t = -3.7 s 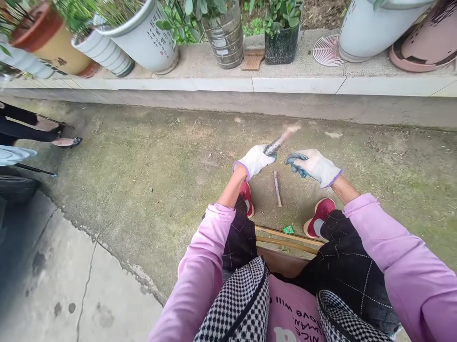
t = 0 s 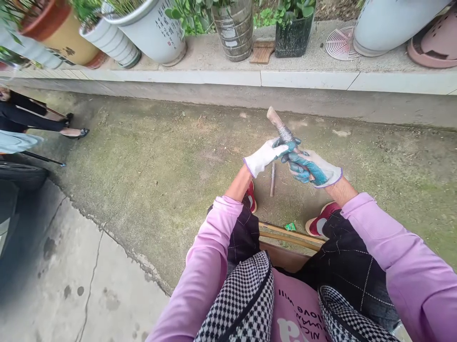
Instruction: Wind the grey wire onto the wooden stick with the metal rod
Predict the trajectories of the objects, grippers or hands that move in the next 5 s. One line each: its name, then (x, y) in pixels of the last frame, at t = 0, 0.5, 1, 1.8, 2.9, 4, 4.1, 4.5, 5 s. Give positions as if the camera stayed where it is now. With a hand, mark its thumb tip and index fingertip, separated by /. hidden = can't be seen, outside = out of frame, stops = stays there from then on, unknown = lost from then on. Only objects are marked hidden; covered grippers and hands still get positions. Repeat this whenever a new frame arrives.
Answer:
thick wooden stick wound with grey wire: (286, 137) (287, 142) (292, 140) (289, 141) (302, 131) (302, 150) (302, 147) (298, 168) (301, 183)
short thin rod with wire: (273, 179) (273, 179) (273, 179) (273, 179) (273, 179) (267, 183) (268, 184) (263, 195) (263, 195)
left hand: (304, 139)/(299, 143) (285, 115)/(294, 128) (289, 129)/(296, 131) (301, 142)/(294, 143) (286, 153)/(295, 151) (293, 163)/(293, 165) (296, 166)/(297, 169) (281, 171)/(279, 175) (283, 179)/(283, 180)
right hand: (282, 159)/(287, 162) (290, 150)/(281, 163) (293, 154)/(287, 164) (295, 151)/(289, 165) (292, 147)/(301, 147) (300, 168)/(306, 164) (299, 162)/(307, 160) (310, 175)/(310, 174) (299, 204)/(302, 192)

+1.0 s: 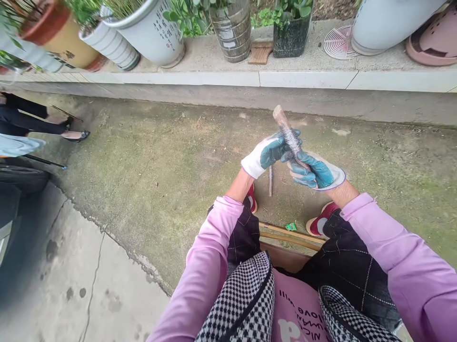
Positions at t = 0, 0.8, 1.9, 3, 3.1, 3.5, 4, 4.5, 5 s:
thick wooden stick wound with grey wire: (291, 140) (288, 141) (302, 131) (302, 150) (302, 147) (298, 167) (301, 183) (298, 164) (305, 195)
short thin rod with wire: (271, 180) (271, 180) (271, 180) (267, 183) (268, 184) (263, 195) (263, 195) (263, 195) (263, 202)
left hand: (289, 129)/(296, 131) (300, 142)/(293, 142) (286, 152)/(294, 150) (293, 163)/(293, 164) (296, 165)/(297, 168) (281, 171)/(278, 175) (282, 179)/(283, 180) (284, 180)/(285, 182) (289, 180)/(288, 180)
right hand: (292, 154)/(286, 164) (294, 151)/(288, 165) (291, 147)/(301, 147) (299, 167)/(306, 163) (299, 161)/(307, 160) (310, 175)/(310, 174) (299, 204)/(302, 192) (305, 175)/(306, 173) (309, 211)/(314, 203)

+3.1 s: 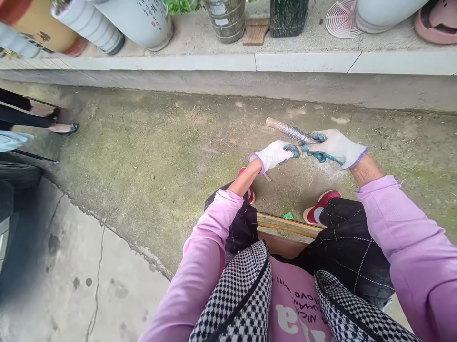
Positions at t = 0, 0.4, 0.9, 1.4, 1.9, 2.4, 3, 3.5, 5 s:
thick wooden stick wound with grey wire: (299, 136) (295, 157) (298, 173) (296, 155) (301, 185) (298, 146) (300, 169) (297, 171) (294, 155)
short thin rod with wire: (265, 175) (260, 186) (260, 186) (260, 186) (260, 193) (265, 196) (267, 200) (267, 200) (262, 208)
left hand: (293, 155)/(294, 158) (278, 161)/(275, 166) (279, 170)/(280, 171) (281, 170)/(282, 172) (286, 171)/(285, 171) (287, 164)/(289, 167) (281, 174)/(282, 178) (287, 172)/(287, 171) (285, 181)/(289, 182)
right hand: (296, 151)/(305, 149) (307, 165)/(307, 164) (296, 194)/(299, 182) (302, 165)/(303, 163) (306, 200)/(311, 193) (287, 167)/(296, 161) (312, 178)/(311, 177) (296, 193)/(300, 182) (298, 168)/(301, 167)

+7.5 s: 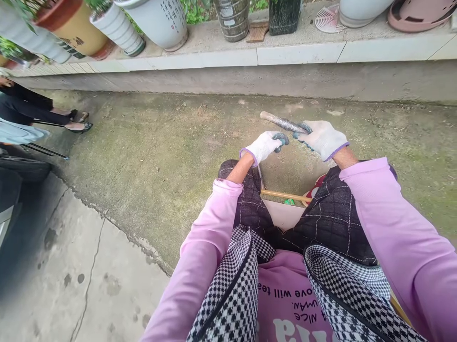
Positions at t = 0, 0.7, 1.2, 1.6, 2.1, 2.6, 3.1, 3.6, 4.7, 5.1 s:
thick wooden stick wound with grey wire: (290, 125) (291, 161) (287, 132) (294, 140) (290, 159) (286, 122) (293, 146) (288, 153) (291, 155) (290, 130)
left hand: (279, 145)/(287, 145) (279, 144)/(282, 145) (282, 148)/(285, 149) (281, 150)/(283, 153) (278, 146)/(279, 147) (285, 144)/(287, 144) (279, 147)/(279, 151) (280, 146)/(282, 147) (278, 145)/(279, 144) (284, 148)/(287, 147)
right hand: (292, 135)/(296, 137) (299, 168)/(304, 166) (285, 144)/(291, 143) (301, 148)/(303, 148) (297, 169)/(300, 165) (283, 134)/(289, 135) (300, 155)/(303, 155) (295, 165)/(295, 161) (297, 166)/(300, 163) (286, 142)/(293, 142)

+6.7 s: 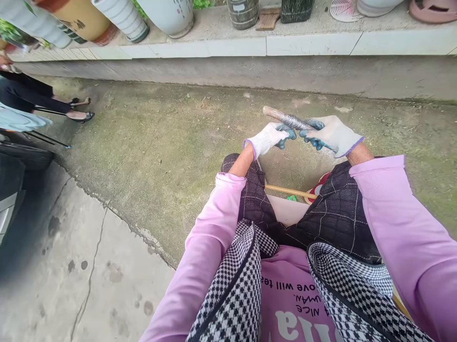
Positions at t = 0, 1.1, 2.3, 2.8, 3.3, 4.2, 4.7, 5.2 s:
thick wooden stick wound with grey wire: (293, 122) (284, 121) (290, 120) (294, 122) (296, 123) (298, 151) (299, 159) (300, 152)
short thin rod with wire: (262, 170) (262, 170) hidden hidden hidden (271, 171) stops
left hand: (293, 135)/(295, 136) (293, 110)/(285, 123) (297, 114)/(285, 123) (305, 122)/(289, 129) (294, 130)/(292, 132) (286, 144)/(284, 147) (286, 145)/(286, 145) (289, 140)/(289, 139)

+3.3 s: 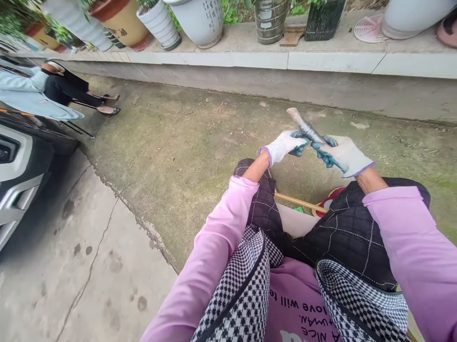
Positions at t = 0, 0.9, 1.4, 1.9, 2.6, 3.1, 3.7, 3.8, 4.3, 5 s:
thick wooden stick wound with grey wire: (312, 134) (310, 162) (311, 171) (313, 163) (318, 138) (318, 170) (320, 135) (319, 137) (317, 169) (317, 138)
short thin rod with wire: hidden (282, 178) (284, 178) (284, 179) (286, 181) (285, 187) (290, 180) (290, 180) (290, 185) (292, 186)
left hand: (308, 141)/(307, 142) (299, 153)/(297, 156) (299, 155)/(300, 155) (302, 150)/(303, 149) (301, 154)/(304, 156) (297, 151)/(299, 153) (303, 157)/(309, 156) (302, 161)/(310, 159) (294, 151)/(298, 153) (300, 162)/(311, 161)
right hand: (304, 147)/(315, 147) (321, 169)/(318, 167) (325, 176)/(318, 174) (320, 173)/(316, 167) (317, 154)/(316, 150) (333, 175)/(328, 175) (319, 153)/(322, 149) (323, 152)/(322, 149) (329, 178)/(325, 176) (325, 152)/(322, 150)

